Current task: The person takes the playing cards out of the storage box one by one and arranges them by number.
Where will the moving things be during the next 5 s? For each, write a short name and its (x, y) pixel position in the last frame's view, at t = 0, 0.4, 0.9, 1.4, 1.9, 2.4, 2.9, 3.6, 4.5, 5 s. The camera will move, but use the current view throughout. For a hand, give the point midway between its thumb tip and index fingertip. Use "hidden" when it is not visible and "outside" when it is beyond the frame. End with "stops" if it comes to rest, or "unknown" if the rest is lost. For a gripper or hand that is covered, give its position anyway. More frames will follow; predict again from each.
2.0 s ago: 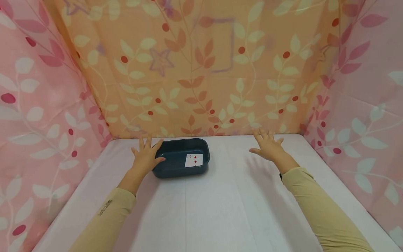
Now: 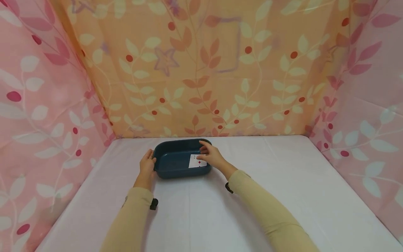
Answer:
three of diamonds playing card: (198, 161) (198, 161) (198, 161) (193, 162) (192, 162) (184, 163) (182, 164) (184, 160) (197, 147) (205, 144)
right hand: (197, 149) (195, 155) (195, 165) (191, 164) (190, 157) (188, 160) (183, 165) (186, 158) (199, 143) (208, 140)

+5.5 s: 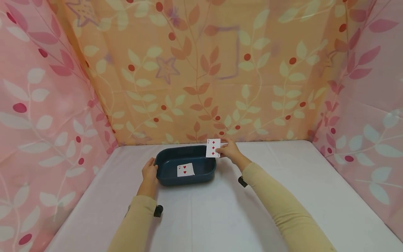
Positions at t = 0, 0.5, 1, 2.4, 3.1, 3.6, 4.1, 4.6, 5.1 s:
three of diamonds playing card: (213, 148) (221, 147) (224, 150) (225, 159) stops
right hand: (217, 145) (224, 144) (229, 147) (231, 150) (211, 146) (197, 151) (190, 158) (185, 168) (187, 171)

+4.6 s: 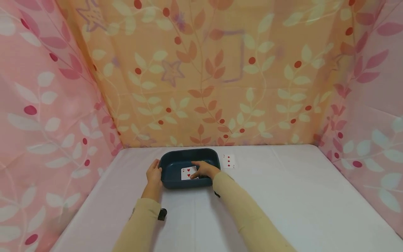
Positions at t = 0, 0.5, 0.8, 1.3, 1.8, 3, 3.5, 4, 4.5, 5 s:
three of hearts playing card: (189, 173) (189, 173) (189, 173) (190, 169) (192, 160) (218, 155) (230, 154) (238, 154) (245, 154) (249, 157)
right hand: (189, 170) (191, 174) (191, 173) (191, 167) (195, 155) (222, 150) (234, 150) (244, 150) (250, 152) (254, 155)

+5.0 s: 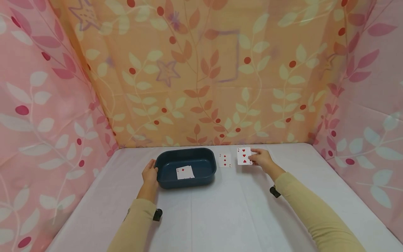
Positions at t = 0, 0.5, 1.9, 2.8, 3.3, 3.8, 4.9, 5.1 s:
right hand: (250, 154) (254, 159) (251, 157) (225, 152) (210, 154) (196, 159) (185, 173) (186, 173)

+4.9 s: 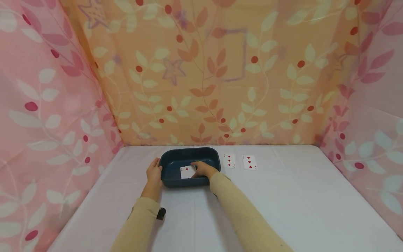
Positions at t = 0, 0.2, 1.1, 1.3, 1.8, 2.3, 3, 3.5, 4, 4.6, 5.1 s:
two of diamonds playing card: (187, 172) (187, 172) (190, 165) (194, 161) (210, 161) (222, 162) (234, 169) (232, 177) stops
right hand: (189, 172) (190, 172) (192, 160) (197, 157) (214, 157) (226, 158) (238, 165) (237, 174) (235, 176) (240, 176) (235, 164)

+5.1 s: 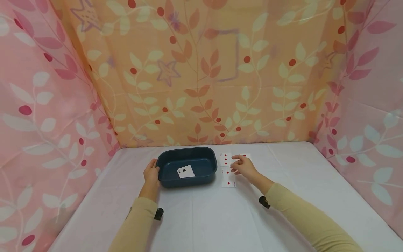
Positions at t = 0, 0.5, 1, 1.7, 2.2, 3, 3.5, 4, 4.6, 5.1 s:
two of clubs playing card: (186, 172) (186, 172) (186, 172) (186, 172) (185, 172) (187, 170) (190, 165) (199, 161) (211, 161) (218, 161)
right hand: (231, 162) (210, 157) (194, 158) (186, 171) (188, 174) (189, 171) (191, 161) (202, 157) (215, 157) (222, 157)

